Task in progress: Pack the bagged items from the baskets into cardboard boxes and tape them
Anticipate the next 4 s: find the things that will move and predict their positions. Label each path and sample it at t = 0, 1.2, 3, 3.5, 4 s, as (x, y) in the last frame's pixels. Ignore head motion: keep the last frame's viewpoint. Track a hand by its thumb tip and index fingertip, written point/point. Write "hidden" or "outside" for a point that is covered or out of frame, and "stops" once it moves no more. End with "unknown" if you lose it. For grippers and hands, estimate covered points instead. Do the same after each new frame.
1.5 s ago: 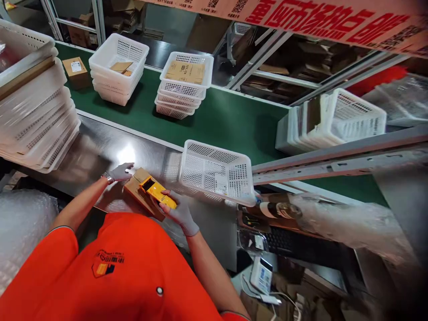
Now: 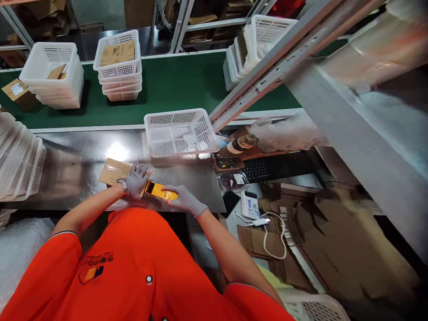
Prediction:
small brown cardboard box: (120, 176) hidden (128, 169) stops
yellow tape dispenser: (160, 192) (104, 180) (186, 186) stops
white shipping label: (191, 141) (191, 141) (191, 141) (179, 147) (165, 154)
right hand: (166, 201)/(162, 193) (116, 184)/(113, 177) (200, 143)/(199, 142) unknown

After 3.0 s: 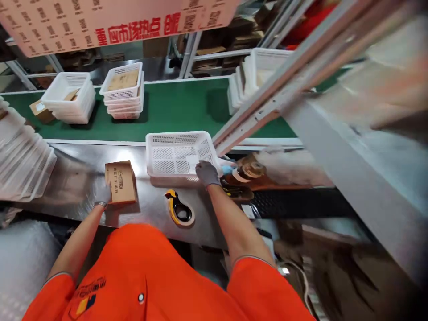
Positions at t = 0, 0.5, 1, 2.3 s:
small brown cardboard box: (121, 183) (122, 184) (120, 181) (108, 191)
white shipping label: (193, 163) (178, 168) (161, 173) (156, 228)
left hand: (118, 182)/(115, 190) (109, 183)/(110, 195) (113, 179)/(111, 177) (159, 248)/(161, 237)

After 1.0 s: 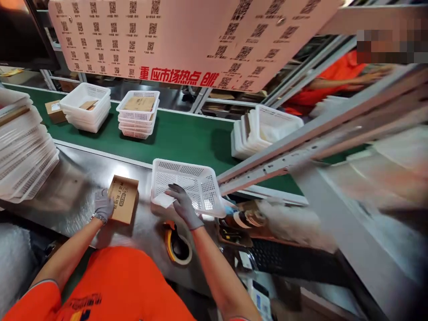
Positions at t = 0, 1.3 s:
small brown cardboard box: (123, 200) (114, 212)
white shipping label: (164, 199) (155, 260)
left hand: (115, 195)/(113, 192) (158, 291)/(159, 275)
right hand: (169, 195)/(164, 192) outside/(152, 310)

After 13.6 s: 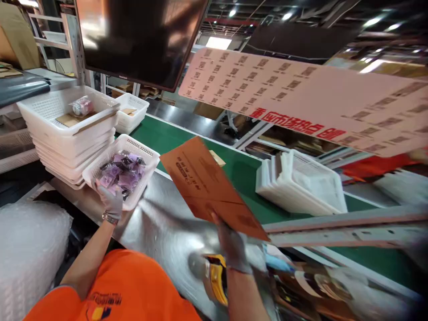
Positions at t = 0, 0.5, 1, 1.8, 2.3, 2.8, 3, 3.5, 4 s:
yellow tape dispenser: (216, 279) (216, 279) (216, 279) (216, 279) (216, 279) (218, 278) (225, 272) (189, 245) (184, 241)
small brown cardboard box: (211, 190) (180, 243) (191, 238) (182, 235) (179, 235) (181, 245) (183, 246) (175, 244) (173, 244)
left hand: (116, 186)/(97, 179) (168, 210)/(156, 196) (177, 231)/(177, 210) (172, 231)/(164, 224) (169, 216)/(164, 208) (174, 224)/(170, 221) (176, 224)/(171, 222) (172, 218)/(171, 222) (170, 216)/(167, 225)

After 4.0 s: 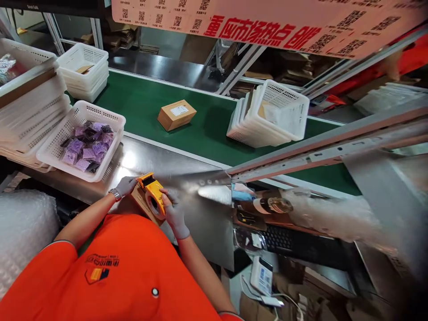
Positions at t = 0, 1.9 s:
left hand: (139, 178)/(138, 186) (132, 190)/(134, 177)
right hand: (162, 195)/(158, 191) (158, 210)/(156, 198)

